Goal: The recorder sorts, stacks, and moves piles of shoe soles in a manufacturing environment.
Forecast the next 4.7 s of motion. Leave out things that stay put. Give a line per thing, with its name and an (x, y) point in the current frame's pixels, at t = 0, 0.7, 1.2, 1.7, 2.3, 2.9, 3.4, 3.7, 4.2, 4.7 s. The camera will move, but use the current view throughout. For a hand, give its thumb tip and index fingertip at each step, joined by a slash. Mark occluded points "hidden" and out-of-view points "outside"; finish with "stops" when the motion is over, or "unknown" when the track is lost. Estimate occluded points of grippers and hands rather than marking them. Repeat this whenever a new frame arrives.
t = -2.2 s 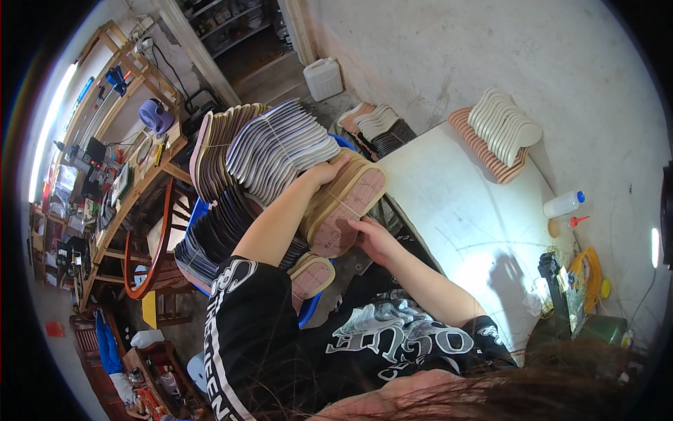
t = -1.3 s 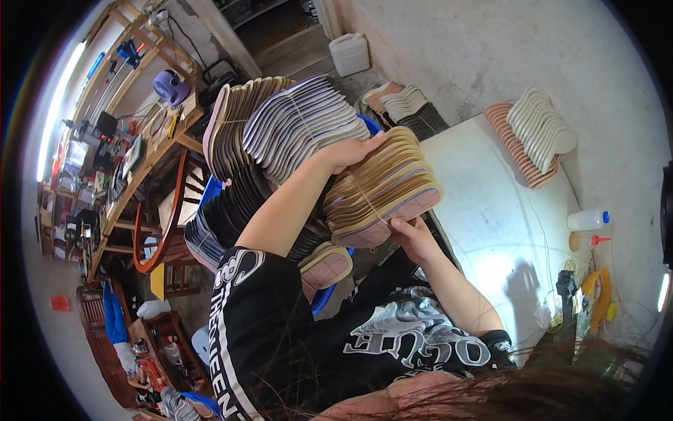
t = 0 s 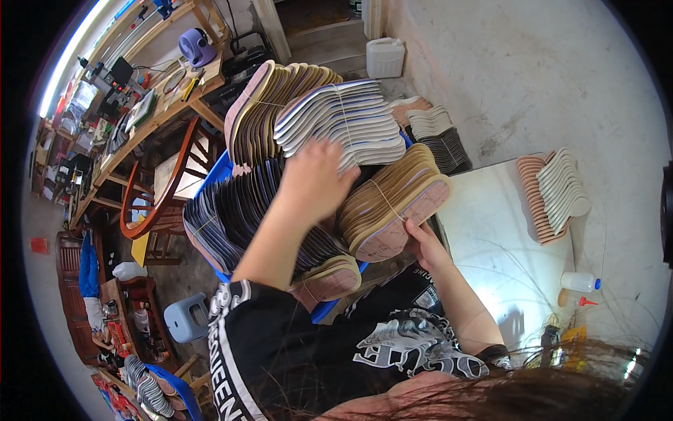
bundle of tan-edged soles: (394, 204) (441, 215) stops
bundle of white-edged soles: (341, 124) (346, 140) (335, 175) (404, 200) (501, 278) (480, 272) (483, 273) (481, 271) (477, 267) (477, 251)
thin rubber band: (344, 122) (357, 131) (331, 178) (397, 235) (513, 268) (495, 253) (520, 231) (534, 263) (530, 270) (530, 270)
left hand: (357, 169)/(337, 151) (333, 86)/(336, 98) (343, 158)/(344, 129) (423, 240)/(422, 144) (514, 236)/(509, 239) (480, 255)/(474, 211) (478, 276)/(483, 221) (477, 272)/(478, 221) (472, 240)/(460, 206) (476, 239)/(460, 201)
right hand: (410, 220)/(407, 211) (366, 200)/(355, 188) (354, 184)/(352, 180) (422, 207)/(413, 174) (510, 308)/(513, 311) (502, 268)/(501, 270) (530, 213)/(526, 223) (544, 263)/(543, 265) (511, 283)/(505, 303) (495, 289)/(485, 294)

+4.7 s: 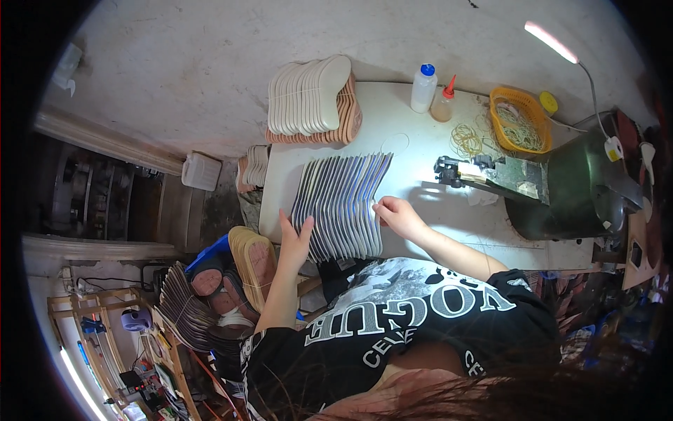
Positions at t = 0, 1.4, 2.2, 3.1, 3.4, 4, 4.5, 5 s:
pink sole with white edging: (376, 205) (443, 175) (455, 176) (446, 166) (448, 162) (437, 161) (421, 182) (455, 205)
left hand: (309, 219)/(282, 213) (450, 185)/(439, 161) (455, 141)/(445, 133) (452, 175)/(453, 158) (455, 166)/(445, 149) (452, 159)/(437, 149) (444, 165)/(425, 164) (461, 176)/(447, 192)
right hand: (376, 208)/(379, 216) (452, 207)/(448, 212) (471, 204)/(461, 202) (455, 191)/(441, 193) (458, 189)/(443, 188) (465, 183)/(449, 177) (470, 178)/(458, 180) (461, 204)/(453, 202)

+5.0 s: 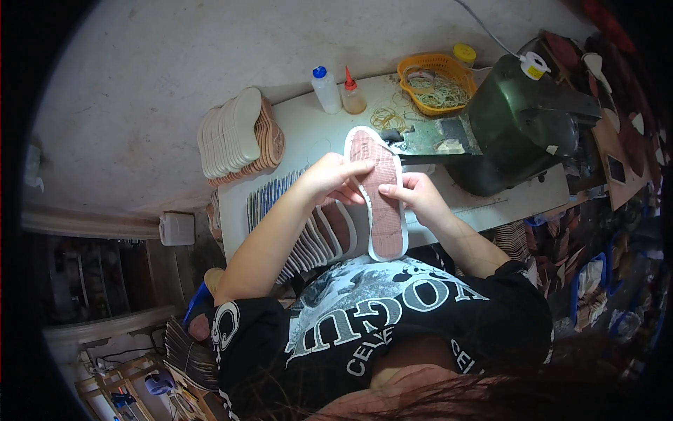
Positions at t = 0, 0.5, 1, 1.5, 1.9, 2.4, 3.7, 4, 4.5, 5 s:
pink sole with white edging: (379, 193) (373, 175) (367, 155) (365, 152) (355, 159) (359, 205) (371, 167) (335, 207) (329, 213) (335, 209)
left hand: (372, 163)/(368, 183) (362, 158)/(351, 172) (358, 131)/(339, 144) (362, 155)/(361, 138) (365, 160)/(356, 159) (376, 161)/(360, 177) (357, 125)/(347, 143) (304, 163)/(336, 175) (331, 204)/(352, 202) (341, 204)/(353, 203)
right hand: (384, 190)/(378, 190) (390, 229)/(388, 233) (377, 190)/(369, 195) (374, 165)/(363, 173) (379, 163)/(367, 173) (382, 163)/(376, 174) (384, 177)/(373, 179) (364, 239)/(365, 233) (363, 228)/(369, 217) (374, 227)/(373, 221)

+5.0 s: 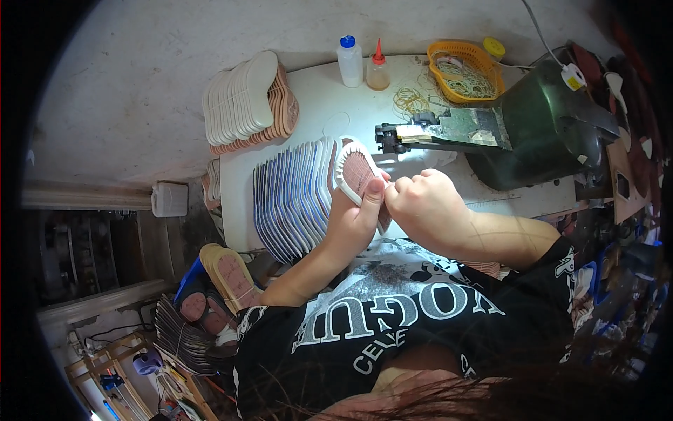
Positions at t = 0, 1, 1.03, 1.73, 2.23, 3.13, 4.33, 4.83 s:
pink sole with white edging: (365, 186) (360, 174) (359, 174) (411, 157) (372, 150) (381, 174) hidden hidden
pink sole with white edging: hidden hidden hidden hidden hidden (351, 183) (382, 143) (398, 145)
left hand: (377, 181)/(385, 181) (376, 171)/(381, 167) (375, 170)/(380, 166) (389, 111)/(381, 117) (346, 102)/(367, 103) (356, 196)/(342, 174) (398, 133)/(387, 121) (395, 107)/(389, 107)
right hand: (404, 209)/(403, 203) (399, 188)/(406, 181) (401, 187)/(408, 181) (429, 194)/(417, 190) (390, 215)/(382, 179) (392, 199)/(397, 180) (393, 168)/(397, 176) (421, 166)/(409, 163)

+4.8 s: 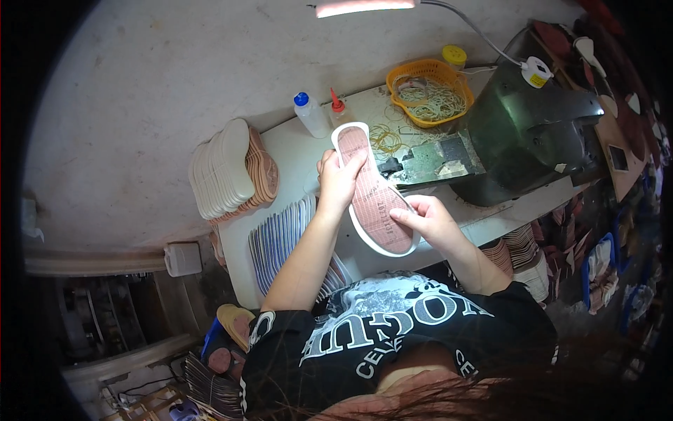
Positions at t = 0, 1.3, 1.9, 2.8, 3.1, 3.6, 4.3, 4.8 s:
pink sole with white edging: (372, 193) (350, 186) (354, 223) (371, 199) (368, 181) (362, 179) (341, 191) (393, 225)
left hand: (363, 153)/(359, 152) (362, 177)/(347, 173) (360, 181)/(352, 197) (358, 170)/(352, 184) (352, 150)/(335, 163) (365, 177)/(353, 165) (358, 178)/(339, 185) (374, 183)/(367, 208)
right hand: (394, 212)/(385, 210) (377, 190)/(364, 197) (380, 191)/(373, 194) (381, 250)/(379, 253) (373, 218)/(367, 223) (372, 192)/(362, 201) (374, 178)/(364, 190) (390, 217)/(385, 219)

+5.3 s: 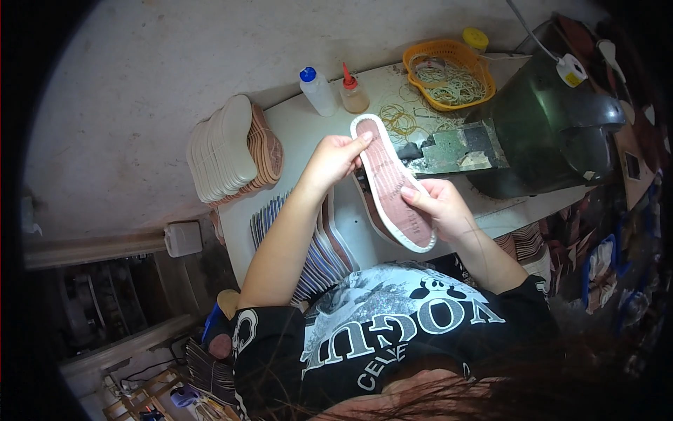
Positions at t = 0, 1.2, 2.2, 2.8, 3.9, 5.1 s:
pink sole with white edging: (390, 184) (370, 210) stops
pink sole with white edging: hidden (336, 230) (387, 182) (379, 167) (346, 203) (385, 183)
left hand: (371, 138)/(360, 166) (321, 211)/(324, 189) (382, 142)/(367, 139) (376, 123)/(355, 114) (372, 174)/(356, 177) (367, 150)/(360, 164)
right hand: (404, 195)/(396, 200) (366, 254)/(357, 259) (411, 208)/(406, 216) (391, 211)/(382, 217) (396, 178)/(386, 187) (398, 241)/(391, 241)

